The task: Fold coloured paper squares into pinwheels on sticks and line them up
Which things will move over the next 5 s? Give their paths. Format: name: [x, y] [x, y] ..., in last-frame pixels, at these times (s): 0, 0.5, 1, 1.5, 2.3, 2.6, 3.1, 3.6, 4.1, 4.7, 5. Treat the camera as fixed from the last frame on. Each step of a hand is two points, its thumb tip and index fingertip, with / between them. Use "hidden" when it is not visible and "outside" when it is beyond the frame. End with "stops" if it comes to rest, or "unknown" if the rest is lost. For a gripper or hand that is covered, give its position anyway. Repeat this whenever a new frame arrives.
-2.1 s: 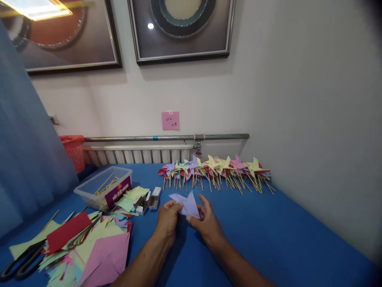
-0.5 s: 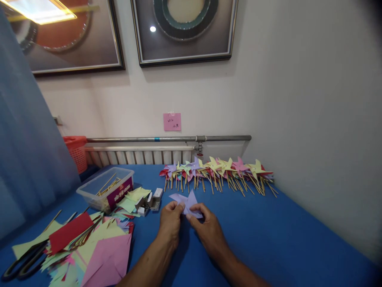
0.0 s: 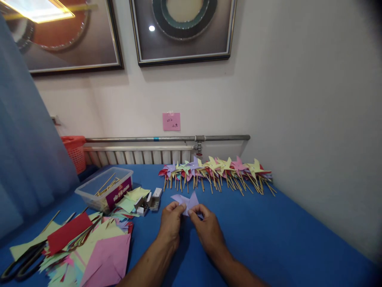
lavender paper pinwheel: [187, 203] [187, 204] [188, 206] [186, 208] [189, 212] stops
left hand: [188, 203]/[182, 210] [189, 205]/[183, 211] [189, 204]/[182, 212] [186, 204]/[181, 211] [190, 210]/[185, 213] [191, 211]/[186, 215] [194, 210]/[187, 216] [196, 209]/[188, 216] [194, 208]/[188, 212] [194, 211]/[187, 215] [192, 211]/[187, 215]
right hand: [190, 209]/[189, 215] [191, 209]/[192, 216] [195, 204]/[195, 202] [201, 215]/[189, 211] [192, 210]/[195, 215] [192, 210]/[196, 216] [194, 213]/[196, 213] [194, 212]/[196, 209] [189, 209]/[188, 206] stops

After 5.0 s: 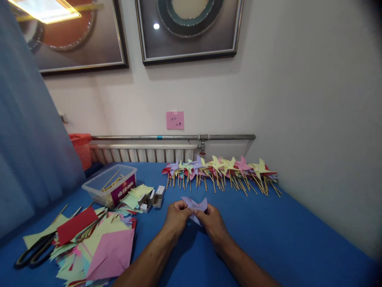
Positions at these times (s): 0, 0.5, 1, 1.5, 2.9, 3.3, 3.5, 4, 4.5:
left hand: [195, 209]/[190, 213] [147, 192]/[148, 196] [147, 201]/[148, 203] [148, 201]/[149, 204] [147, 196]/[145, 198] [147, 194]/[148, 197] [172, 206]/[172, 209] [171, 212]/[175, 216] [190, 208]/[192, 209]

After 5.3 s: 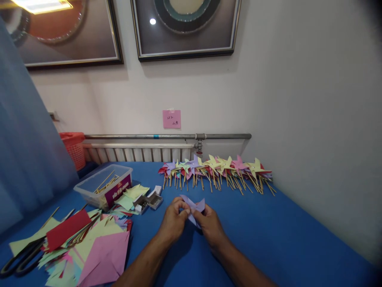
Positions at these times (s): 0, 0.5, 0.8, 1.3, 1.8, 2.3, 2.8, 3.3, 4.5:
left hand: [189, 210]/[189, 213] [188, 209]/[188, 213] [188, 209]/[188, 212] [187, 210]/[188, 212] [188, 210]/[189, 213] [189, 205]/[185, 203] [190, 211]/[185, 213] [192, 212]/[187, 213] unknown

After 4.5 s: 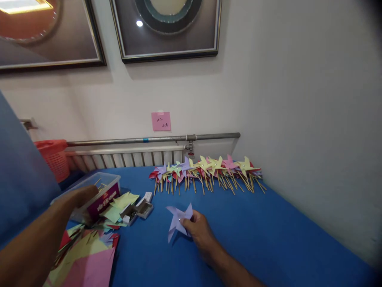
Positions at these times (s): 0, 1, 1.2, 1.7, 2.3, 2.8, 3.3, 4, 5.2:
wooden stick: hidden [90, 166] [129, 182] [165, 215] hidden hidden hidden hidden hidden

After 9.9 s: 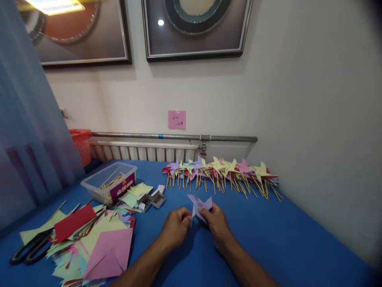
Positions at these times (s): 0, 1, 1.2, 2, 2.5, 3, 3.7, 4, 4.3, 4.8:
lavender paper pinwheel: [199, 207] [194, 212] [193, 213] [188, 197] [186, 194] [187, 195] [187, 195] [186, 195] [190, 192] [185, 195]
wooden stick: [192, 220] [190, 234] [190, 235] [185, 217] [186, 215] [188, 214] [187, 214] [187, 213] [190, 210] [186, 215]
left hand: [191, 218]/[190, 222] [194, 211]/[187, 221] [196, 212]/[187, 221] [191, 213]/[183, 218] [191, 211]/[184, 217] [187, 207]/[182, 212] [177, 202]/[176, 208] [176, 201]/[175, 204] [182, 204]/[178, 208] [188, 210]/[185, 215]
right hand: [197, 206]/[198, 203] [195, 212]/[193, 207] [194, 213]/[192, 208] [202, 200]/[202, 205] [186, 225]/[188, 228] [188, 224]/[189, 227] [187, 223]/[189, 227] [187, 223]/[189, 226] [189, 218]/[191, 223] [187, 225]/[188, 225]

